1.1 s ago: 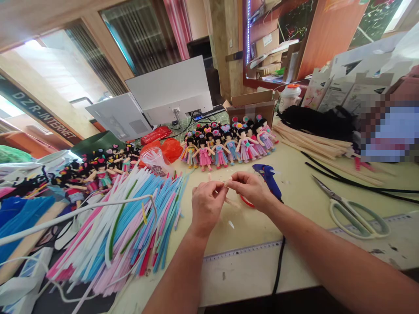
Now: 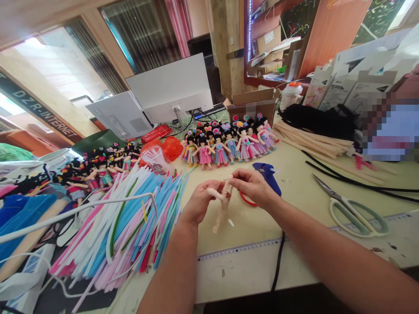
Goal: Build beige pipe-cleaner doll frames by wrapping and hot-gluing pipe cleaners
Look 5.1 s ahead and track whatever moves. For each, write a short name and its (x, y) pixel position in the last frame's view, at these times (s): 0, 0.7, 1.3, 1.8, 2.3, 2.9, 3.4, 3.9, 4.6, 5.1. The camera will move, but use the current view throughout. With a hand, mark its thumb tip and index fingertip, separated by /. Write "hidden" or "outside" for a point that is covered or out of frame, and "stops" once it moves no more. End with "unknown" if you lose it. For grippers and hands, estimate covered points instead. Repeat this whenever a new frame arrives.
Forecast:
beige pipe-cleaner doll frame: (223, 202) (221, 200) (223, 201) (221, 207) (215, 208) (226, 186) (224, 197) (217, 206) (219, 199) (219, 207)
left hand: (220, 179)/(227, 191) (227, 186)/(226, 189) (219, 179)/(210, 172) (229, 185)/(226, 191) (232, 189)/(231, 196) (223, 184)/(223, 183) (224, 186)/(224, 189) (228, 189)/(227, 194) (229, 184)/(225, 190) (227, 189)/(226, 196)

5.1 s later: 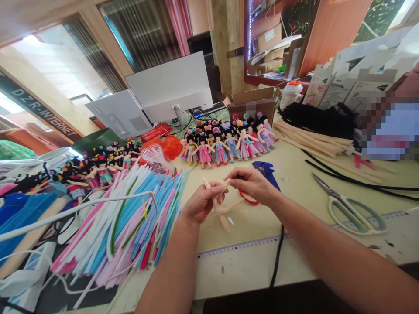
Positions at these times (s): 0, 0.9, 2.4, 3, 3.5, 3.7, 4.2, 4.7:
beige pipe-cleaner doll frame: (218, 205) (220, 205) (227, 190) (215, 201) (223, 199) (222, 196) (225, 205) (226, 206)
left hand: (226, 187)/(226, 194) (227, 183)/(226, 186) (227, 186)/(225, 182) (226, 184)/(226, 192) (201, 169)/(211, 173) (214, 174)/(220, 177) (226, 189)/(232, 196) (232, 195)/(231, 193)
right hand: (226, 183)/(226, 183) (226, 180)/(225, 180) (228, 178)/(230, 182) (226, 181)/(226, 182) (229, 176)/(233, 179) (231, 172)/(235, 177) (229, 177)/(231, 181) (226, 180)/(227, 183)

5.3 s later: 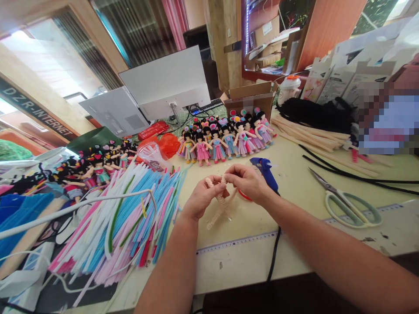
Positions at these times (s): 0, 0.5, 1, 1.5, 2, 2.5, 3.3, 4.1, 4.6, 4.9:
beige pipe-cleaner doll frame: (221, 201) (216, 205) (214, 207) (219, 205) (212, 203) (212, 201) (201, 199) (205, 206) (225, 212) (224, 212)
pale green-handled scissors: (341, 200) (341, 200) (341, 200) (341, 200) (341, 200) (341, 200) (341, 200) (341, 216) (326, 211) (326, 211)
left hand: (228, 183)/(227, 184) (225, 183)/(225, 191) (223, 183)/(224, 190) (223, 181)/(220, 179) (221, 181)/(222, 184) (224, 181)/(222, 178) (215, 178)/(216, 175) (222, 183)/(223, 180) (222, 179)/(224, 177) (219, 176)/(220, 175)
right hand: (224, 176)/(226, 179) (223, 182)/(223, 183) (222, 182)/(225, 184) (224, 176)/(228, 180) (222, 180)/(224, 180) (222, 176)/(228, 178) (277, 174)/(282, 175) (340, 220)/(325, 202) (254, 239)/(240, 224) (189, 273)/(160, 247)

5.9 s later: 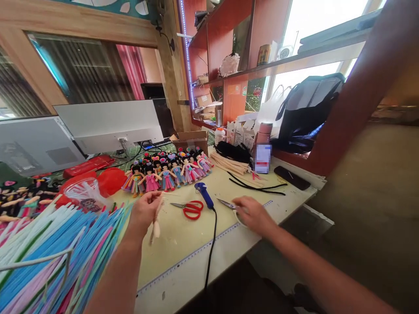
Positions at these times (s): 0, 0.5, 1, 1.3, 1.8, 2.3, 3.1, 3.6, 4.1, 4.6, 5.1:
beige pipe-cleaner doll frame: (156, 220) (154, 223) (155, 223) (155, 223) (158, 224) (157, 225) (155, 227) (161, 226) (163, 224) (166, 225) (163, 226)
pale green-handled scissors: (234, 208) (240, 211) (240, 211) (240, 211) (239, 211) (243, 208) (207, 212) (198, 211) (190, 208) (186, 210) (183, 215)
left hand: (164, 196)/(163, 194) (163, 201)/(161, 199) (165, 201)/(161, 200) (166, 201)/(162, 199) (170, 201)/(169, 200) (169, 200)/(169, 199) (169, 202)/(169, 199) (173, 203)/(175, 201) (176, 205)/(176, 201) (178, 203)/(175, 204) (173, 210)/(168, 215)
right hand: (237, 208)/(232, 204) (272, 159)/(272, 161) (267, 151)/(268, 154) (256, 168)/(256, 167) (243, 215)/(241, 210) (242, 216)/(235, 205) (214, 219)/(203, 207) (203, 216)/(196, 206) (196, 212)/(190, 205) (192, 212)/(186, 207) (191, 216)/(182, 214)

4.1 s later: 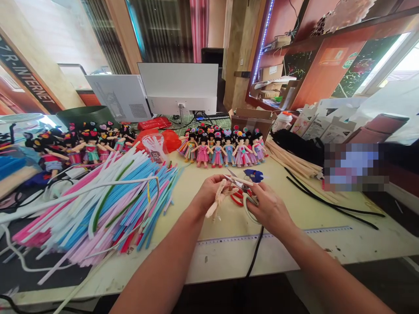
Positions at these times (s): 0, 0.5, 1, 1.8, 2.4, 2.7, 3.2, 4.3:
beige pipe-cleaner doll frame: (218, 197) (218, 198) (212, 197) (207, 198) (212, 199) (210, 198) stops
pale green-handled scissors: (247, 193) (241, 192) (236, 196) (291, 207) (313, 216) stops
left hand: (237, 184)/(233, 180) (234, 182)/(228, 182) (225, 187)/(218, 189) (226, 182)/(226, 180) (234, 184)/(227, 184) (231, 184)/(224, 184) (232, 183)/(223, 182) (229, 184)/(224, 184)
right hand: (248, 198)/(243, 188) (243, 196)/(236, 188) (239, 199)/(229, 193) (305, 214)/(289, 205) (226, 183)/(227, 183) stops

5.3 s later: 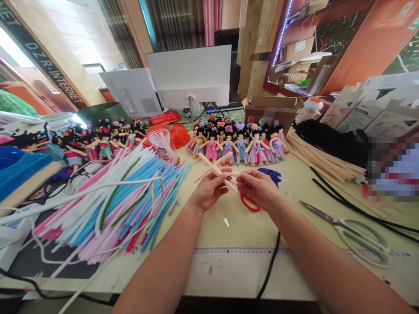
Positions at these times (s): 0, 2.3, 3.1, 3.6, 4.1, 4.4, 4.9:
beige pipe-cleaner doll frame: (217, 170) (209, 165) (218, 169) (220, 169) (235, 172) (234, 179) (237, 181)
left hand: (228, 174)/(229, 171) (217, 167)/(221, 171) (226, 172)/(227, 174) (228, 171)/(226, 175) (239, 181)/(241, 188) (241, 191)/(238, 199) (241, 196)/(239, 205)

